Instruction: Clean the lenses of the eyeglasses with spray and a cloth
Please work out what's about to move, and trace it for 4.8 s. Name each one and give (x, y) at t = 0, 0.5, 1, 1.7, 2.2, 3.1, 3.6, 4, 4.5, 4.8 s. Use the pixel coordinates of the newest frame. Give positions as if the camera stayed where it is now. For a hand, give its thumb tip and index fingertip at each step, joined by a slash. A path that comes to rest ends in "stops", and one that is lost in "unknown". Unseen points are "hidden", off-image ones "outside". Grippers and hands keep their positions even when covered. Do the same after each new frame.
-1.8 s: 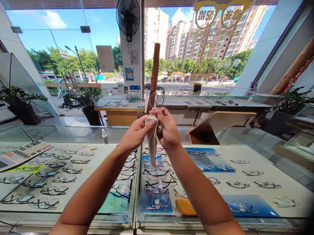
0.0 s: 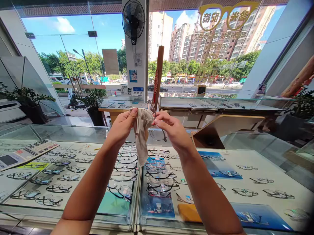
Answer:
thin metal-framed eyeglasses: (155, 122) (151, 124) (151, 127) (150, 122) (156, 122) (161, 127) (155, 113) (150, 104) stops
beige cleaning cloth: (142, 133) (139, 133) (140, 136) (143, 133) (140, 130) (134, 123) (130, 118) (121, 119) (124, 119) (124, 117)
left hand: (140, 107)/(146, 117) (144, 115)/(146, 120) (151, 114)/(147, 119) (154, 121)/(149, 118) (134, 103)/(140, 110) (155, 132)/(153, 107) (149, 120)/(137, 97) (142, 113)/(125, 97) (145, 114)/(128, 101) (145, 114)/(128, 98)
right hand: (153, 121)/(154, 125) (149, 123)/(149, 128) (147, 126)/(146, 130) (151, 124)/(151, 128) (156, 118)/(157, 124) (160, 123)/(163, 132) (191, 108)/(189, 105) (188, 109)/(186, 108) (164, 117)/(173, 100) (165, 115)/(174, 99)

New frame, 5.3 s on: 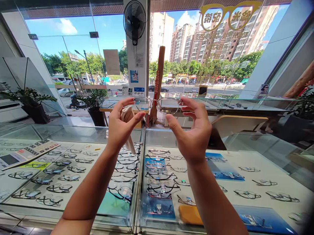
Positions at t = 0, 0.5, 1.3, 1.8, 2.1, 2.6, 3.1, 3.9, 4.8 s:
right hand: (168, 114)/(179, 98) (169, 114)/(176, 98) (169, 115)/(174, 99) (170, 115)/(175, 100) (170, 114)/(177, 98) (172, 115)/(179, 96) (172, 116)/(178, 94) (173, 115)/(176, 95) (175, 114)/(179, 92)

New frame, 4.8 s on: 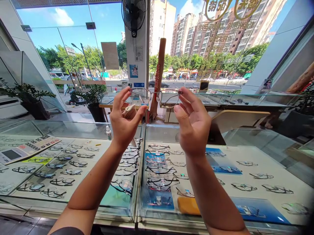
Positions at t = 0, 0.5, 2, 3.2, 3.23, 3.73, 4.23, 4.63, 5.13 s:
thin metal-framed eyeglasses: (154, 97) (155, 99) (157, 104) (157, 104) (157, 104) (154, 105) (150, 142) (148, 131) (154, 131)
beige cleaning cloth: (129, 114) (129, 115) (133, 118) (129, 116) (129, 116) (126, 116) (124, 136) (123, 149) (79, 170)
right hand: (176, 109)/(180, 86) (187, 102)/(181, 91) (186, 102)/(185, 98) (185, 101)/(182, 99) (185, 101)/(182, 99) (183, 104)/(179, 104) (155, 143)/(146, 142) (157, 132)/(153, 134) (158, 132)/(157, 132)

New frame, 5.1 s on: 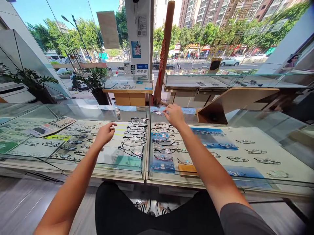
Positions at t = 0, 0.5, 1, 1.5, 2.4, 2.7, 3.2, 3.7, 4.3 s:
thin metal-framed eyeglasses: (160, 112) (160, 121) (160, 122) (163, 123) (163, 123) hidden hidden hidden hidden
black-framed eyeglasses: (130, 151) (130, 151) (130, 151) (130, 151) (150, 124) (156, 117) (155, 118) (154, 117) (156, 119)
left hand: (114, 130)/(117, 126) (116, 132)/(118, 131) (114, 132)/(115, 131) (121, 133)/(122, 131) (152, 124)/(147, 126) (156, 117)/(153, 118) (156, 123)/(153, 124) (154, 120)/(152, 122) (155, 122)/(154, 124)
right hand: (164, 112)/(162, 113) (164, 120)/(163, 121) (167, 118)/(164, 118) (186, 124)/(181, 124) (175, 135)/(187, 148) (160, 115)/(167, 124) (155, 124)/(157, 126) (167, 116)/(166, 118) (158, 122)/(168, 113)

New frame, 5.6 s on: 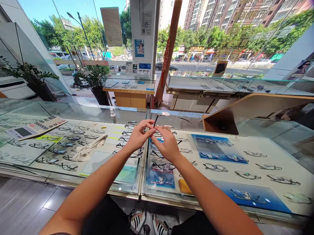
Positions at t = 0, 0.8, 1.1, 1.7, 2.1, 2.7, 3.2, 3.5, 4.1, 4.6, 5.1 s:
black-framed eyeglasses: (157, 129) (161, 126) (161, 127) (160, 128) (157, 132) (155, 135) (154, 136) (163, 129) (163, 128) (161, 129) (160, 131)
small spray bottle: (113, 116) (111, 114) (113, 115) (127, 120) (138, 131) (141, 133) (142, 133) (148, 136) (146, 132) (119, 110) (112, 117)
left hand: (155, 129)/(153, 132) (111, 111)/(113, 108) (119, 115)/(108, 110) (125, 108)/(130, 121) (138, 115)/(139, 136) (144, 121)/(144, 136) (145, 122)/(145, 136) (155, 132)/(147, 142) (148, 125)/(145, 134) (122, 114)/(118, 110) (116, 121)/(113, 117)
right hand: (152, 135)/(150, 129) (158, 131)/(155, 127) (159, 130)/(155, 129) (159, 130)/(154, 132) (154, 135)/(151, 141) (152, 138)/(149, 145) (152, 139)/(150, 147) (159, 129)/(157, 137) (160, 129)/(156, 135) (159, 130)/(152, 134) (157, 131)/(152, 135)

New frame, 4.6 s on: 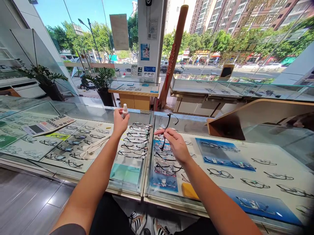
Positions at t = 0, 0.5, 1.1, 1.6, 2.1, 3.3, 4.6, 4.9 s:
beige cleaning cloth: (93, 148) (93, 148) (95, 145) (96, 142) (164, 141) stops
black-framed eyeglasses: (166, 131) (164, 133) (169, 129) (167, 129) (182, 122) (172, 125) (169, 127) (168, 128)
small spray bottle: (125, 112) (117, 118) stops
left hand: (127, 115)/(123, 111) (121, 122)/(118, 118) (114, 116)/(114, 112) (107, 125)/(106, 128) (163, 119)/(161, 124) (170, 135)/(166, 140) (169, 136)/(168, 132) (166, 131)/(166, 133)
right hand: (163, 132)/(157, 135) (162, 133)/(156, 137) (167, 129)/(161, 132) (165, 130)/(161, 133) (183, 121)/(178, 124) (170, 126)/(164, 126) (168, 127)/(168, 130) (166, 129)/(167, 133)

